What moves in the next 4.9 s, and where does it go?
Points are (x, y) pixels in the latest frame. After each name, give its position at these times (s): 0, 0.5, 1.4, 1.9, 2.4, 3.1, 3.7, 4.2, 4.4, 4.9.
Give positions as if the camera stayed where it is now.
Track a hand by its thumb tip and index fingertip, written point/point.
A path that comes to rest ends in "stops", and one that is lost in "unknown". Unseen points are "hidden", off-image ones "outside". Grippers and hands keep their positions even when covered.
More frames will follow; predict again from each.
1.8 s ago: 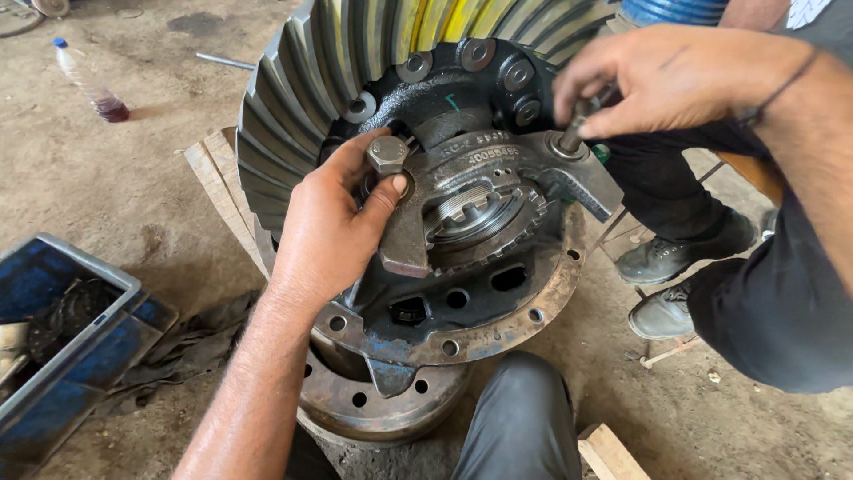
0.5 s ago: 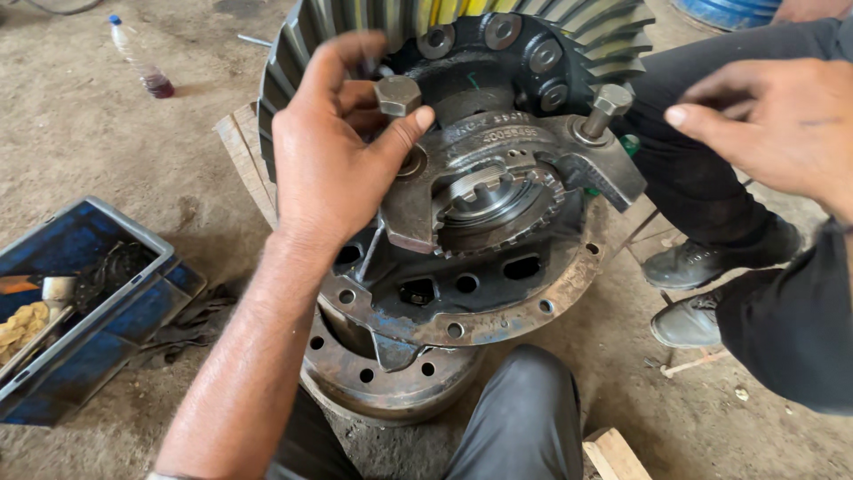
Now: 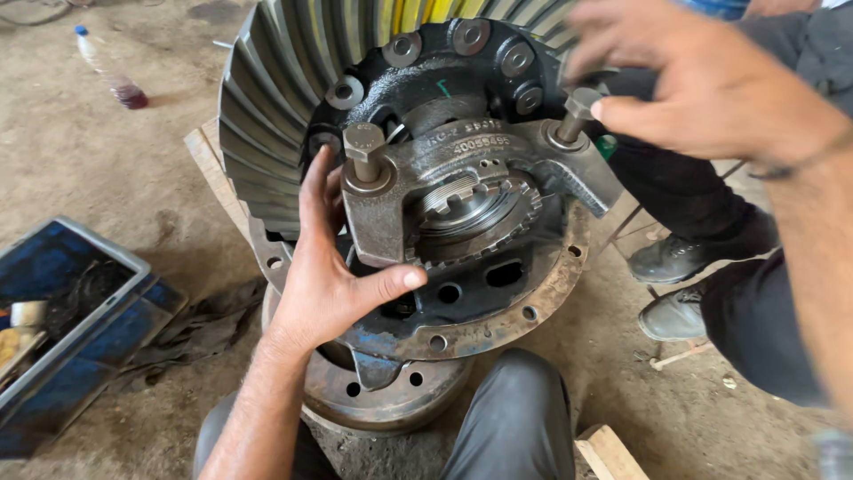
steel bearing cap: (469, 147) (485, 150) (443, 160) (464, 161) (462, 168) (476, 131) (462, 321) (450, 476) outside outside
large hex bolt: (365, 149) (376, 149) (344, 162) (364, 167) (359, 170) (347, 172) (140, 396) outside outside outside
large hex bolt: (576, 115) (596, 114) (555, 125) (574, 127) (577, 129) (612, 89) (687, 249) (557, 455) (552, 471) outside
left hand: (422, 283)/(324, 149) (459, 234)/(349, 154) (427, 234)/(338, 174) (439, 228)/(347, 176) (440, 229)/(344, 164) (438, 215)/(333, 152) (241, 428)/(71, 275) outside outside outside
right hand: (580, 113)/(574, 63) (580, 185)/(579, 135) (533, 158)/(553, 126) (552, 162)/(544, 149) (558, 169)/(565, 138) (589, 125)/(625, 68) (593, 347)/(633, 195) (521, 479)/(545, 414) outside/(550, 460) outside

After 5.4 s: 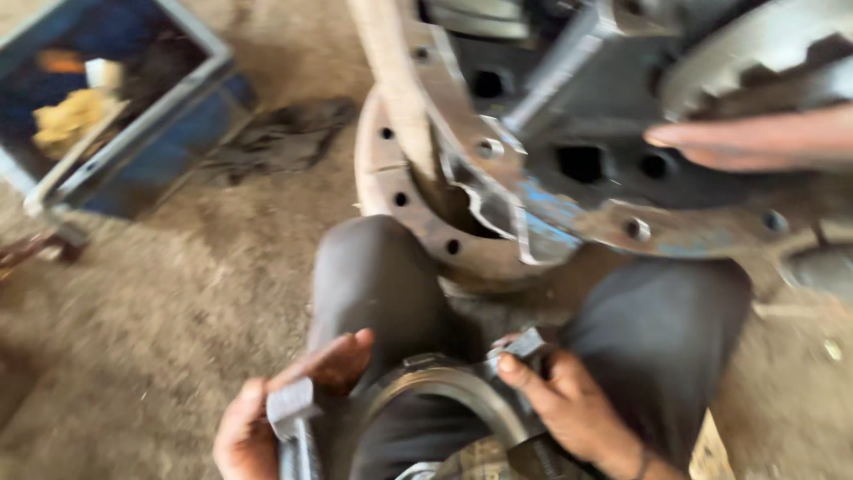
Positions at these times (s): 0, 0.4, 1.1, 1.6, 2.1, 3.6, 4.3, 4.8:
steel bearing cap: (424, 380) (307, 369) (304, 349) (234, 454) (239, 397) (273, 389) (279, 366) (289, 366)
large hex bolt: (292, 435) outside (185, 312) outside hidden (174, 359) (187, 310) (193, 300)
large hex bolt: (540, 471) (436, 440) (386, 448) hidden hidden (369, 435) (377, 405) (378, 400)
blue plastic tool crate: (113, 107) (113, 107) (113, 107) (113, 107) (82, 83) (197, 160) stops
dark patterned rag: (160, 64) (160, 64) (160, 64) (160, 64) (160, 64) (416, 185) (338, 258) (279, 268)
left hand: (261, 385)/(346, 340) (84, 369)/(215, 273) (163, 220)/(241, 222) (90, 412)/(162, 380) (189, 418)/(226, 398) (125, 320)/(175, 298) (139, 288)/(175, 280) (150, 279)/(183, 275)
right hand: (505, 364)/(496, 359) (405, 337)/(391, 361) (412, 393)/(425, 392) (255, 186)/(266, 200) (190, 116)/(142, 61) (449, 129)/(416, 142) (321, 343)/(299, 310) (236, 367)/(239, 331)

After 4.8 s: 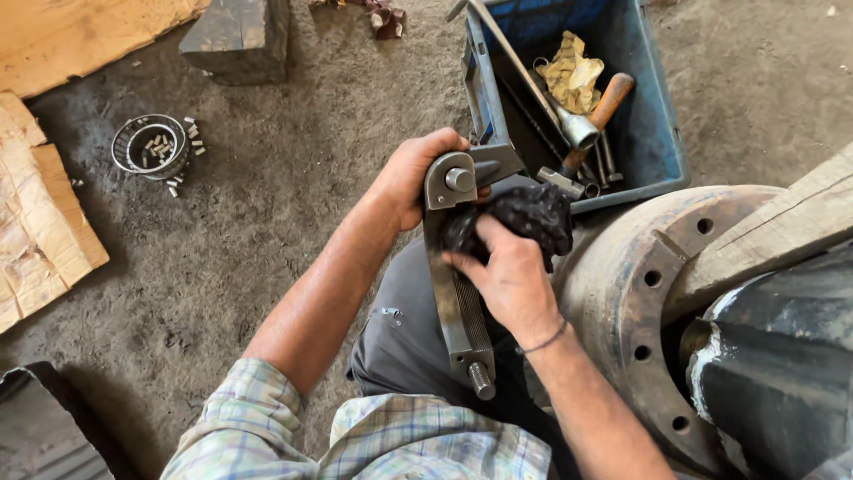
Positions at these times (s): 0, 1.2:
steel bearing cap: (453, 287) (453, 267)
dark patterned rag: (517, 221) (509, 330)
right hand: (447, 257)/(470, 238) (476, 318)/(499, 306)

